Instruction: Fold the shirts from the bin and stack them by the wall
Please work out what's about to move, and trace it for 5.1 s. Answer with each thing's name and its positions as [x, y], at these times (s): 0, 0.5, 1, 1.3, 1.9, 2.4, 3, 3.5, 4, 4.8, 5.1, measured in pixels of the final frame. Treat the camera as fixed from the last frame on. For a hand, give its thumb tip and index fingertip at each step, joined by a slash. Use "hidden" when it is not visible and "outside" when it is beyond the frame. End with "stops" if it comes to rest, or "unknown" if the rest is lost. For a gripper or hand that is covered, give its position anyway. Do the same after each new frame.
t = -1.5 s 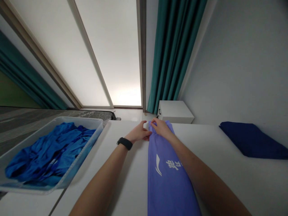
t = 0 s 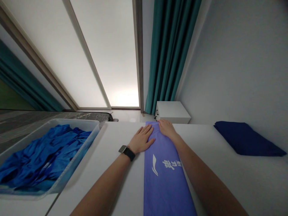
purple shirt with white print: [164, 170] [165, 172] [165, 174] [165, 174] [166, 178] [167, 184] [168, 188] stops
left hand: [155, 139]/[155, 128] [142, 128]/[145, 121] [147, 133]/[151, 127] [148, 133]/[151, 127] [148, 134]/[150, 126] [147, 153]/[150, 139] [145, 157]/[147, 142] [155, 185]/[157, 160] [149, 191]/[151, 164] [150, 183]/[152, 161] [147, 171]/[149, 152]
right hand: [159, 123]/[157, 121] [157, 124]/[156, 120] [143, 158]/[144, 141] [140, 166]/[143, 146] [148, 181]/[144, 159] [147, 199]/[143, 173] [156, 183]/[148, 168] [164, 167]/[159, 156] [164, 169]/[159, 155] [161, 172]/[156, 157] [161, 172]/[156, 157]

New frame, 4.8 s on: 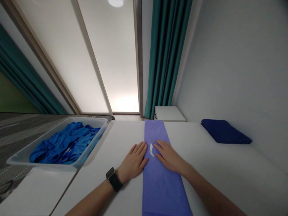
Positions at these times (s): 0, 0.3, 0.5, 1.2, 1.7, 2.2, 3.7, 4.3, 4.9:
purple shirt with white print: [162, 164] [162, 164] [161, 164] [162, 165] [162, 167] [162, 167] [162, 172] stops
left hand: [148, 160]/[150, 146] [146, 152]/[147, 140] [147, 145]/[148, 135] [146, 157]/[148, 145] [143, 177]/[152, 164] [136, 179]/[146, 168] [138, 186]/[148, 175] [138, 186]/[149, 176] [137, 188]/[149, 181]
right hand: [157, 154]/[153, 145] [156, 154]/[153, 145] [157, 155]/[153, 145] [156, 155]/[153, 145] [159, 149]/[155, 143] [158, 150]/[154, 144] [150, 204]/[150, 209] [151, 209]/[150, 208] [154, 198]/[151, 203]

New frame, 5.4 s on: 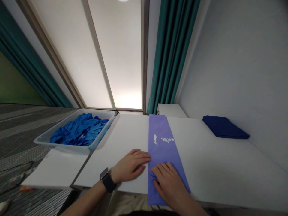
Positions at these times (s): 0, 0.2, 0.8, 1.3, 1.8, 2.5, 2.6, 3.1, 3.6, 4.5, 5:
purple shirt with white print: [165, 156] [164, 156] [164, 156] [164, 156] [165, 156] [165, 156] [165, 156] [166, 157] [166, 159] [164, 145] [163, 145]
left hand: [144, 167]/[154, 162] [144, 167]/[154, 162] [144, 167]/[153, 162] [143, 167]/[153, 165] [143, 178]/[156, 171] [157, 168]/[161, 151] [156, 170]/[161, 153] [158, 198]/[170, 178] [154, 193]/[167, 186] [157, 142]/[156, 146] [151, 138]/[152, 140]
right hand: [155, 177]/[152, 175] [153, 175]/[153, 177] [152, 176]/[154, 180] [152, 180]/[154, 185] [163, 172]/[156, 168] [165, 172]/[159, 156] [170, 168]/[163, 157] [176, 189]/[171, 188] [176, 199]/[166, 190] [166, 144]/[165, 146] [162, 141]/[161, 141]

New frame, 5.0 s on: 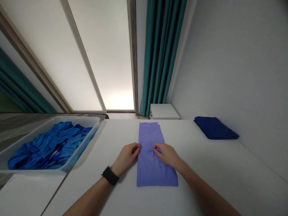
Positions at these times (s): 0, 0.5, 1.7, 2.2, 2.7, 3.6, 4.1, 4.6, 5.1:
left hand: [141, 149]/[142, 151] [140, 148]/[141, 147] [150, 173]/[158, 157] [150, 171]/[157, 156] [149, 168]/[153, 152] [149, 167]/[153, 151] [148, 167]/[152, 152] [149, 169]/[151, 151] [138, 151]/[140, 140]
right hand: [154, 150]/[153, 150] [155, 149]/[153, 151] [154, 146]/[151, 146] [154, 145]/[150, 144] [153, 143]/[150, 143] [163, 145]/[158, 143] [153, 155]/[150, 145] [151, 161]/[151, 147] [150, 160]/[151, 147]

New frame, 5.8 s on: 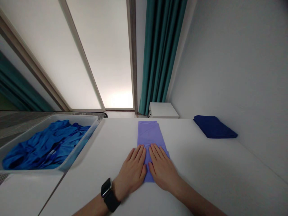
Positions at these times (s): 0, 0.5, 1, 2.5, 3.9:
purple shirt with white print: [153, 152] [152, 153] [152, 158] [152, 160] [154, 154]
left hand: [145, 166]/[148, 150] [145, 167]/[148, 151] [144, 174]/[147, 157] [150, 196]/[148, 192] [141, 170]/[138, 152]
right hand: [149, 163]/[148, 149] [149, 164]/[149, 150] [149, 170]/[148, 154] [160, 191]/[162, 191] [151, 142]/[151, 141]

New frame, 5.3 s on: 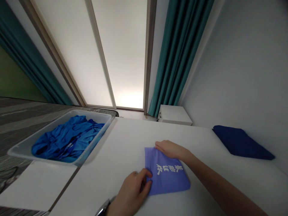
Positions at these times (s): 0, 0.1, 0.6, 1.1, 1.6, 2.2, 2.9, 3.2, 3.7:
purple shirt with white print: [166, 170] [165, 171] [165, 170] [166, 170] [165, 168] [164, 168] [164, 167] [164, 164] [166, 163]
left hand: [149, 182]/[152, 180] [146, 172]/[148, 169] [151, 146]/[149, 151] [144, 148]/[151, 147] [146, 147]/[150, 147] [146, 147]/[149, 148] [149, 151]/[151, 151] [149, 149]/[150, 150] [181, 175]/[179, 154]
right hand: [155, 147]/[158, 150] [156, 147]/[158, 150] [159, 144]/[162, 147] [159, 143]/[162, 146] [161, 141]/[162, 144] [150, 170]/[151, 151] [152, 165]/[153, 149] [154, 162]/[152, 148] [179, 143]/[174, 139]

